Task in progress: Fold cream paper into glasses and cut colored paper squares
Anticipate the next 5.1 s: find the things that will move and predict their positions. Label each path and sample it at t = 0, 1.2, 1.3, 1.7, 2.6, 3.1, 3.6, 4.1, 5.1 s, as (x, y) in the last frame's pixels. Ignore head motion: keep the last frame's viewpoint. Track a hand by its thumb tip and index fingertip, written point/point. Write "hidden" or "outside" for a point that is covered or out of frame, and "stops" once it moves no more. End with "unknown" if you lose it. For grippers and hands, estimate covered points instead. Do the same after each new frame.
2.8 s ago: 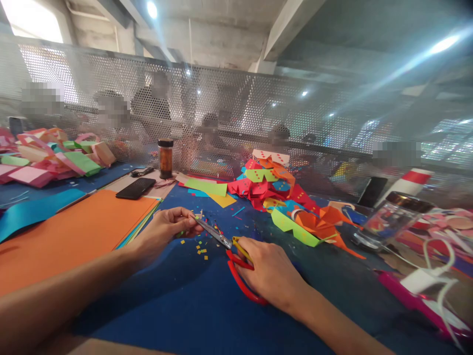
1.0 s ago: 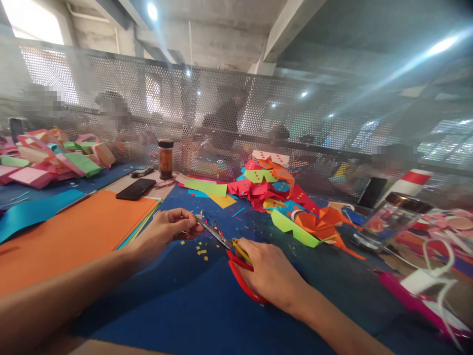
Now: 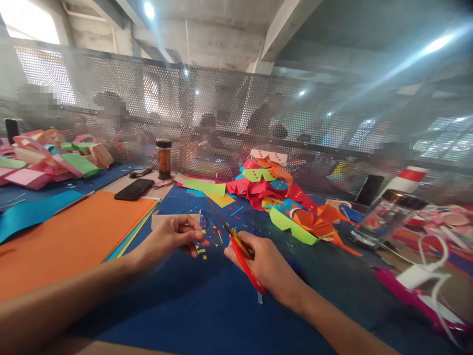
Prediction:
red and yellow scissors: (234, 240) (231, 243) (231, 243) (230, 245) (230, 247) (232, 244) (230, 245) (229, 247) (228, 249)
small green paper strip: (202, 233) (195, 216) stops
left hand: (207, 232)/(200, 234) (196, 216)/(194, 222) (193, 214)/(193, 220) (193, 215)/(194, 218) (195, 216)/(196, 220) (195, 215)/(195, 221) stops

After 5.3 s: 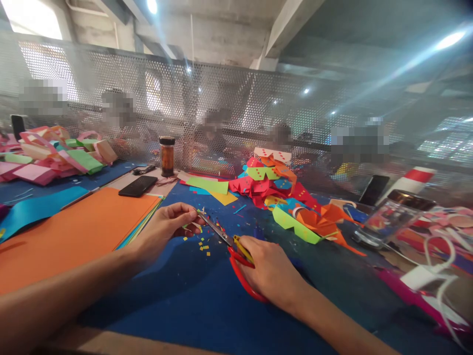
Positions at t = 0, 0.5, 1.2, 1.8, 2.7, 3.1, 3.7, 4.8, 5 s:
right hand: (233, 255)/(243, 260) (236, 253)/(245, 258) (237, 250)/(241, 249) (234, 253)/(244, 258) (235, 254)/(244, 258) (234, 253)/(245, 258) (236, 255)/(246, 260) (236, 253)/(243, 253) (236, 253)/(242, 255)

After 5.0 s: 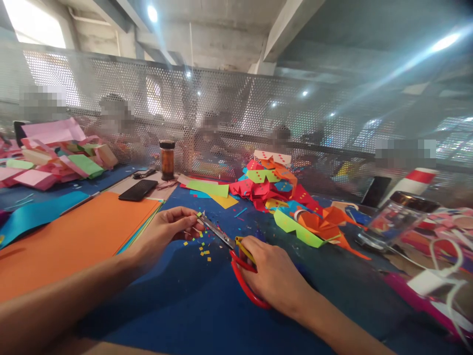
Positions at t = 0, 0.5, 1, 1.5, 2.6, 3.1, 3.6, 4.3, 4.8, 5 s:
small green paper strip: (199, 215) (199, 216) (199, 216) (199, 217) (198, 217) (199, 218) (199, 218) (225, 263) (218, 249) (205, 225)
left hand: (198, 216)/(199, 219) (198, 216)/(199, 221) (198, 216)/(198, 221) (198, 217)/(198, 223) (198, 217)/(198, 221) (199, 219)/(199, 222) (201, 222)/(199, 223) (228, 266)/(221, 263) (222, 251)/(215, 251) (208, 229)/(204, 230)
right hand: (237, 259)/(243, 260) (238, 260)/(243, 262) (239, 258)/(244, 260) (239, 257)/(244, 259) (234, 259)/(241, 258) (236, 257)/(241, 256) (235, 255)/(244, 259) (228, 264)/(233, 266) (233, 260)/(243, 263) (238, 255)/(240, 253)

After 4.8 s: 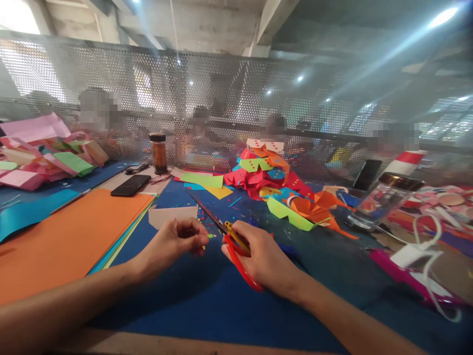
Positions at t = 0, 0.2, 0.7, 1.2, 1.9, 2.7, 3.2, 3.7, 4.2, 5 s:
small green paper strip: (209, 237) (196, 215) (187, 205) (187, 207) (189, 207) (189, 208) (190, 208) (191, 210) (194, 218) (215, 247)
left hand: (213, 239)/(207, 239) (199, 218)/(196, 220) (187, 207)/(186, 207) (188, 210)/(187, 210) (189, 211)/(188, 213) (190, 211)/(189, 214) (190, 211)/(188, 215) (191, 211)/(188, 216) (198, 218)/(194, 220) (218, 251)/(214, 248)
right hand: (225, 247)/(234, 248) (230, 242)/(233, 239) (229, 243)/(231, 239) (228, 244)/(230, 242) (229, 246)/(231, 243) (232, 243)/(232, 239) (232, 243)/(233, 238) (232, 241)/(234, 240) (226, 240)/(234, 245) (218, 246)/(222, 251)

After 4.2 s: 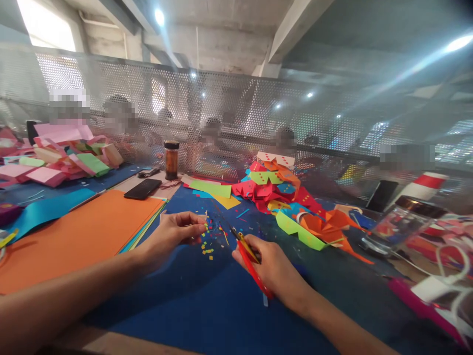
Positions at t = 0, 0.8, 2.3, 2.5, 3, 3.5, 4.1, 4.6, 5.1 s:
red and yellow scissors: (241, 243) (235, 240) (238, 247) (237, 247) (239, 247) (239, 246) (240, 244) (238, 241) (233, 250)
small green paper strip: (205, 227) (225, 258) (202, 215) (202, 215) (202, 216) (202, 216) (203, 219) (219, 253) (224, 267)
left hand: (210, 228)/(205, 229) (229, 262)/(224, 259) (202, 219)/(201, 221) (203, 218)/(201, 222) (203, 218)/(201, 222) (203, 217)/(200, 223) (205, 223)/(200, 225) (222, 254)/(213, 246) (228, 268)/(218, 260)
right hand: (235, 252)/(242, 258) (228, 258)/(232, 263) (240, 257)/(240, 251) (241, 258)/(240, 250) (242, 256)/(242, 250) (243, 255)/(242, 252) (242, 253)/(242, 248) (226, 260)/(231, 260) (224, 268)/(228, 271)

